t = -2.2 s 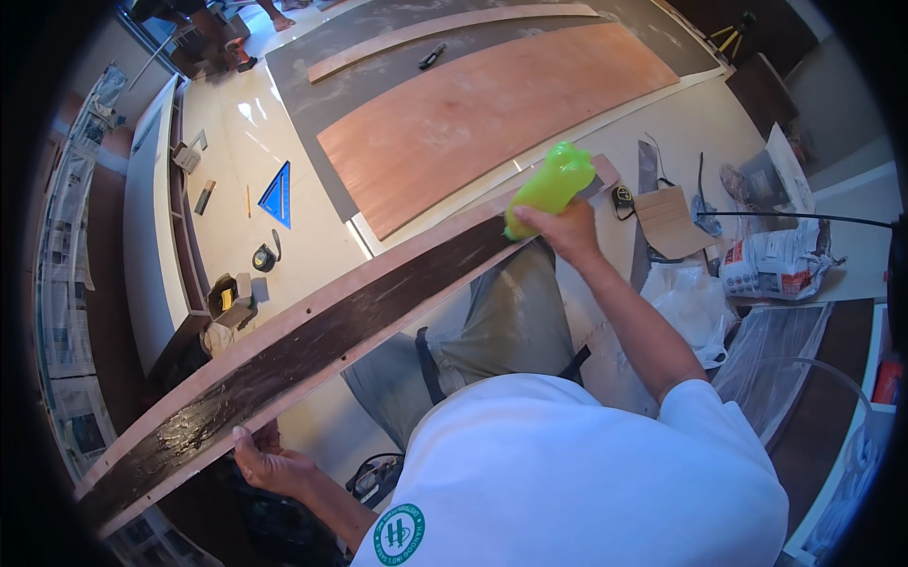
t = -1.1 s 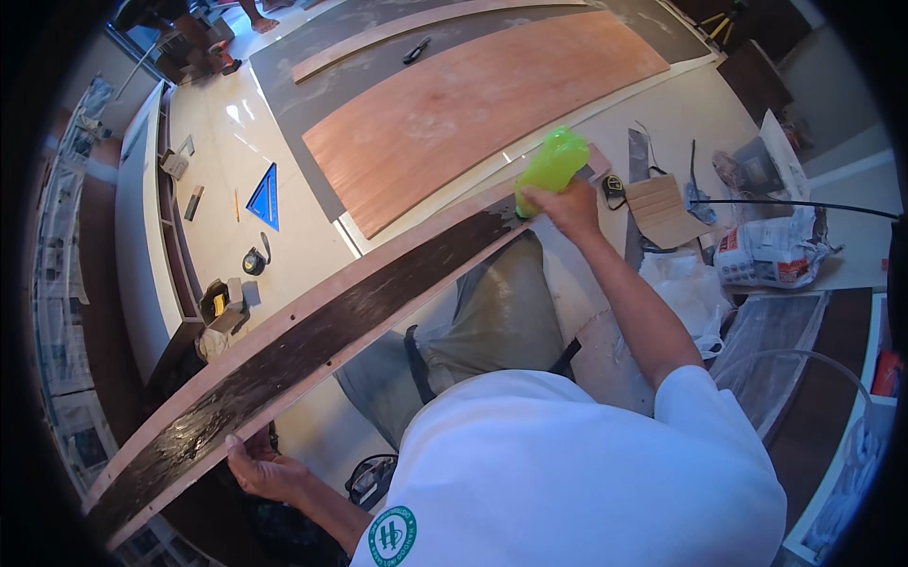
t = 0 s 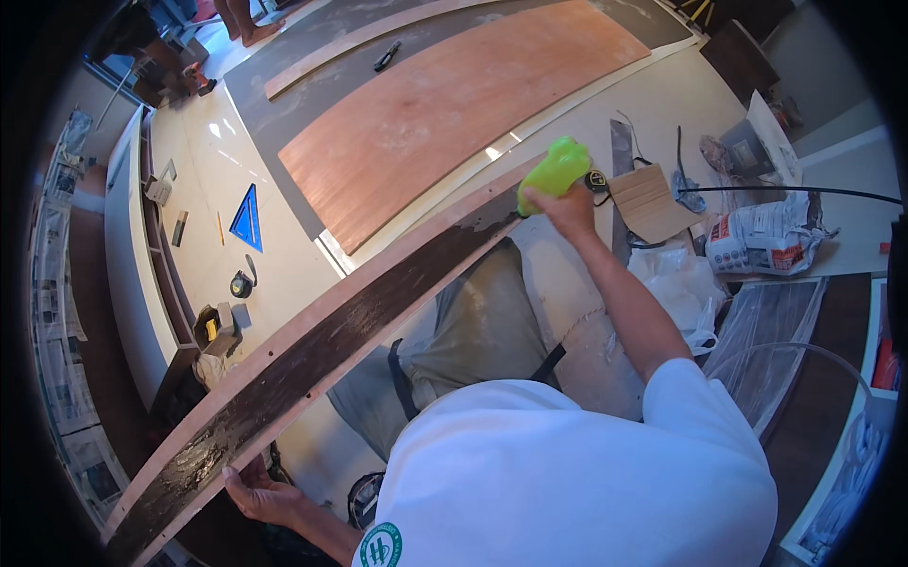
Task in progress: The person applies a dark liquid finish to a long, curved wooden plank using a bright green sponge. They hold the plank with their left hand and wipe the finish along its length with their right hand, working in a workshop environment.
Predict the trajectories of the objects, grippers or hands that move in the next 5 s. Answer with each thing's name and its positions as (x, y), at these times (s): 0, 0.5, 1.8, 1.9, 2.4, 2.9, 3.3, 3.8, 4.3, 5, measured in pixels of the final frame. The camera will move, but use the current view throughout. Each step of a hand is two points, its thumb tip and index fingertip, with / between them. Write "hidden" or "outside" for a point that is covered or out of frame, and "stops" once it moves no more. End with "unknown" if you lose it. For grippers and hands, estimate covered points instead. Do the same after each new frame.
bright green plastic bottle: (555, 174) (570, 162) (519, 197) (512, 193) (512, 162) (542, 158) (541, 160) (487, 201) (539, 164) (553, 153)
right hand: (521, 195)/(530, 184) (541, 178)/(552, 168) (495, 207)/(502, 190) (491, 203)/(499, 187) (479, 187)/(489, 174) (511, 178)/(520, 167) (506, 180)/(513, 174) (474, 211)/(482, 194) (509, 189)/(520, 177) (528, 176)/(539, 164)

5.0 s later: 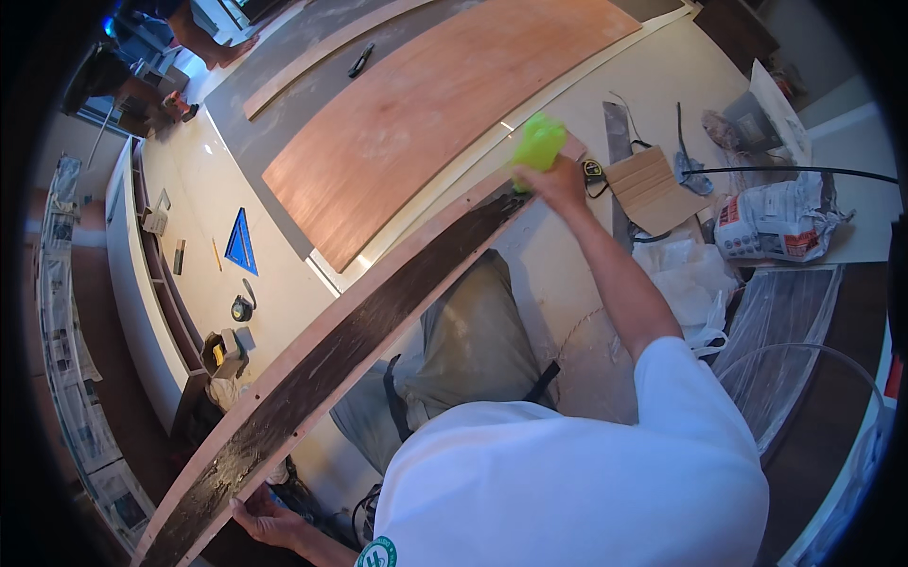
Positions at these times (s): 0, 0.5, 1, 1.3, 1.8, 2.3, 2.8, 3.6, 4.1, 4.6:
bright green plastic bottle: (538, 149) (541, 137) (500, 159) (514, 151) (525, 164) (537, 169) (553, 159) (566, 147) (561, 149) (580, 140)
left hand: (228, 504)/(230, 485) (222, 503)/(224, 485) (222, 504)/(223, 487) (230, 498)/(225, 491) (225, 504)/(225, 489) (223, 496)/(223, 481) (223, 494)/(222, 481) (224, 490)/(221, 479) (229, 487)/(224, 478) (233, 485)/(226, 478)
right hand: (512, 178)/(524, 162) (511, 160)/(521, 151) (480, 183)/(490, 169) (483, 180)/(494, 168) (508, 179)/(515, 167) (519, 188)/(529, 172) (524, 182)/(531, 170) (544, 166)/(551, 151) (545, 163)/(554, 147) (558, 155)/(568, 148)

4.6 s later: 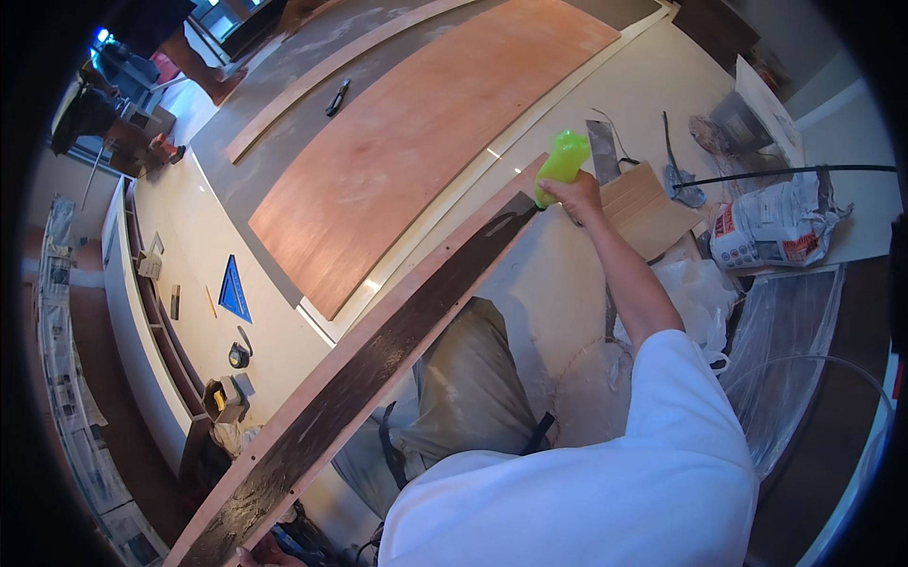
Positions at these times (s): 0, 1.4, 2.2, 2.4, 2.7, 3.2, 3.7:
bright green plastic bottle: (562, 166) (542, 155) (547, 157) (513, 191) (505, 188) (544, 156) (519, 168)
left hand: (242, 530)/(235, 523) (259, 546)/(246, 542) (262, 551)/(251, 543) unknown
right hand: (540, 184)/(550, 175) (521, 174)/(533, 165) (518, 181)/(529, 170) (497, 206)/(507, 190) (490, 208)/(498, 194) (513, 177)/(523, 166) (507, 184)/(517, 169)

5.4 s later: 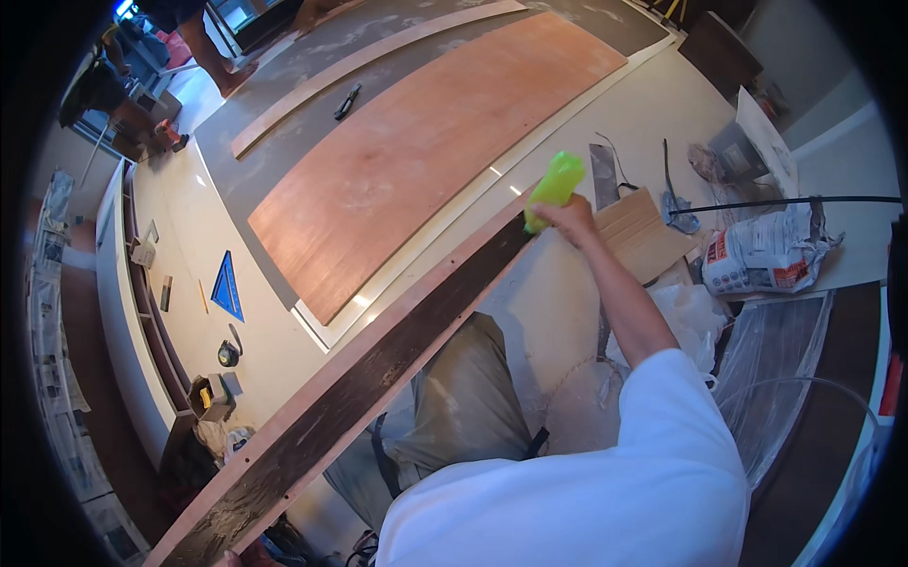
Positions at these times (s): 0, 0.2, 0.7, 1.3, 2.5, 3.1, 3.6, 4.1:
long wooden plank with dark center strip: hidden hidden hidden hidden (283, 463) (287, 448) (262, 465) (274, 451)
bright green plastic bottle: (555, 189) (571, 188) (515, 217) (527, 198) (422, 335) (469, 265) (223, 454) (586, 276)
right hand: (531, 208)/(537, 196) (537, 210)/(546, 201) (507, 234)/(514, 220) (512, 219)/(523, 204) (395, 363)/(397, 329) (435, 309)/(442, 283) (247, 501)/(218, 494) (546, 288)/(556, 263)

